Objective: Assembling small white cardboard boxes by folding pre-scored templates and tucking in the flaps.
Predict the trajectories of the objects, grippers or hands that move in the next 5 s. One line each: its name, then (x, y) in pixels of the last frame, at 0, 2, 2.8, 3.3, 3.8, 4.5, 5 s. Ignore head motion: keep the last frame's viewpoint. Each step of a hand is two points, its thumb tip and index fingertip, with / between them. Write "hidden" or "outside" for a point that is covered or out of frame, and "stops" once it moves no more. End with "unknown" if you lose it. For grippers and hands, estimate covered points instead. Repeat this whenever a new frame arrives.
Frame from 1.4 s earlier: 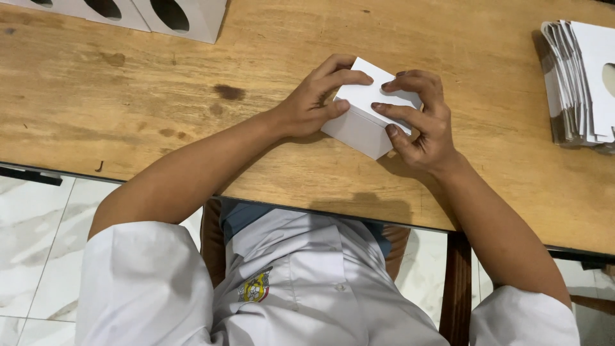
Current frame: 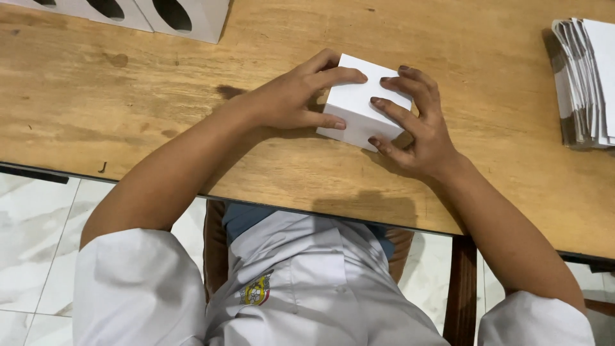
folded white cardboard box: (365, 101) outside (11, 9) stops
white box template with oval window: (604, 72) (604, 72) (604, 72) outside outside (396, 82) (362, 100)
left hand: (343, 127)/(364, 82) outside (374, 106)/(371, 73) (422, 172)/(444, 149) (384, 112)/(387, 90) (376, 98)/(386, 69) (348, 63)/(345, 39)

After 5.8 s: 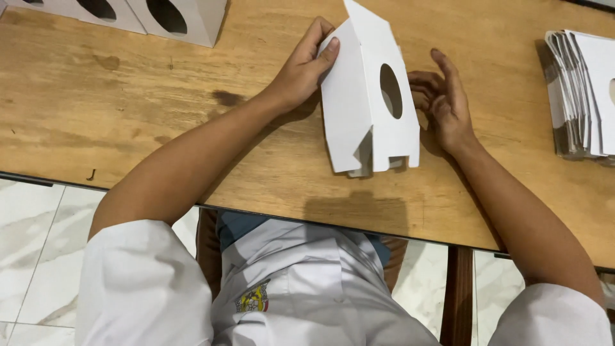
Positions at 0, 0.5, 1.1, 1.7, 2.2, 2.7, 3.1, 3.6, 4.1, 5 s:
white box template with oval window: (370, 96) (385, 110) (387, 116) (396, 97) (399, 94) (397, 93) (395, 91) stops
left hand: (338, 39)/(333, 49) (359, 77)/(359, 88) (363, 94)/(370, 83) (367, 70)/(346, 73) (376, 76)/(348, 93) (372, 72)/(354, 95) (368, 70)/(366, 96) (367, 69)/(364, 94) (379, 89)/(350, 107) (375, 77)/(353, 102)
right hand: (441, 101)/(435, 54) (438, 104)/(417, 67) (433, 102)/(412, 69) (443, 89)/(423, 75) (443, 79)/(439, 100) (435, 86)/(442, 103) (434, 82)/(435, 102) (433, 80)/(417, 88) (437, 80)/(419, 89) (433, 86)/(420, 91)

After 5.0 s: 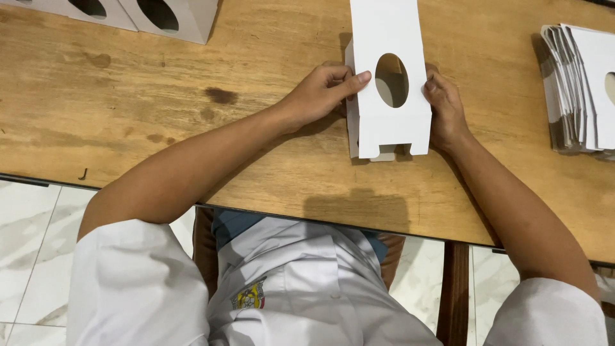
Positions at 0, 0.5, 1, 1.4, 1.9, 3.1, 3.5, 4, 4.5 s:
white box template with oval window: (389, 84) (386, 85) (386, 84) (387, 85) (385, 97) (406, 45) (396, 55) (395, 56) (401, 55)
left hand: (368, 75)/(347, 100) (362, 71)/(363, 104) (357, 63)/(341, 94) (358, 67)/(340, 92) (357, 72)/(350, 85) (350, 61)/(343, 33) (344, 53)/(322, 21) (353, 83)/(341, 41) (358, 78)/(344, 18)
right hand: (427, 83)/(414, 88) (418, 82)/(431, 103) (429, 79)/(420, 76) (428, 85)/(422, 52) (442, 86)/(410, 58) (446, 80)/(446, 102) (383, 124)/(393, 93) (389, 117)/(390, 97) (400, 113)/(398, 109)

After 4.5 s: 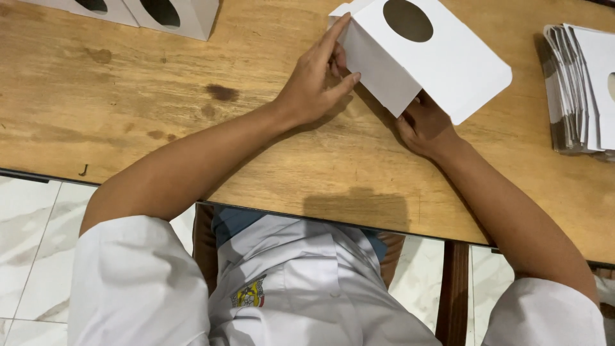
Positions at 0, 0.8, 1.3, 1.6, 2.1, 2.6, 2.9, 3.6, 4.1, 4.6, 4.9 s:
white box template with oval window: (404, 53) (400, 63) (399, 66) (400, 54) (411, 39) (407, 41) (403, 43) (407, 47) (394, 46) stops
left hand: (360, 75)/(346, 15) (364, 109)/(376, 58) (368, 107)/(375, 63) (367, 101)/(372, 51) (359, 91)/(358, 53) (355, 89)/(357, 60) (363, 81)/(353, 66) (381, 116)/(383, 101) (380, 113)/(393, 92) (380, 115)/(393, 97) (378, 113)/(393, 91)
right hand: (401, 111)/(399, 107) (381, 119)/(384, 91) (379, 132)/(381, 104) (390, 110)/(395, 76) (445, 82)/(481, 38) (434, 78)/(458, 45) (402, 96)/(439, 53) (394, 103)/(445, 44) (420, 93)/(430, 52) (420, 82)/(436, 53) (427, 78)/(432, 59)

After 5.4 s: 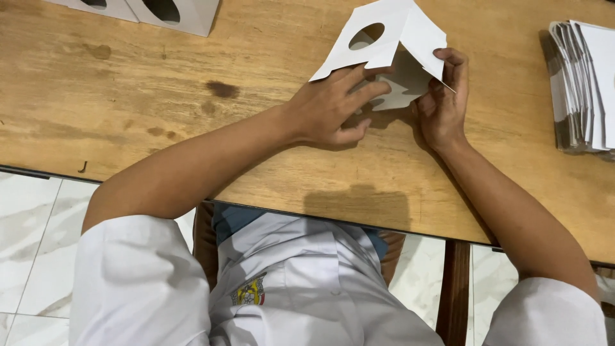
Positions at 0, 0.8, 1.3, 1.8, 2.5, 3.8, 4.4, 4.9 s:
white box template with oval window: (390, 50) (385, 46) (383, 40) (369, 43) (373, 39) (394, 39) stops
left hand: (368, 121)/(385, 92) (367, 83)/(366, 80) (361, 87)/(353, 85) (369, 96)/(360, 89) (356, 92)/(369, 93) (359, 93)/(362, 83) (365, 89)/(371, 59) (370, 85)/(358, 64)
right hand: (437, 79)/(437, 59) (424, 79)/(430, 62) (412, 86)/(418, 52) (410, 85)/(405, 61) (424, 78)/(416, 55) (435, 68)/(426, 98) (431, 71)/(425, 106) (427, 72)/(412, 93)

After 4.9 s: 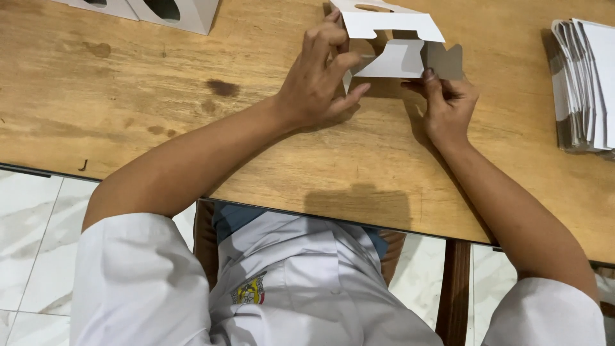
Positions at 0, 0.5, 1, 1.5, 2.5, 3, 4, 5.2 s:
white box template with oval window: (394, 41) (399, 44) (395, 49) (395, 53) (398, 59) (398, 64) (385, 56) (377, 39)
left hand: (371, 84)/(358, 62) (361, 88)/(363, 90) (361, 98)/(369, 71) (364, 79)/(369, 47) (376, 149)/(403, 112) (383, 132)/(381, 123) (370, 81)/(351, 70) (369, 75)/(352, 33)
right hand: (427, 71)/(412, 92) (414, 83)/(454, 46) (400, 89)/(428, 63) (387, 106)/(415, 73) (415, 86)/(445, 68) (417, 83)/(453, 61) (399, 89)/(409, 81) (412, 90)/(410, 69)

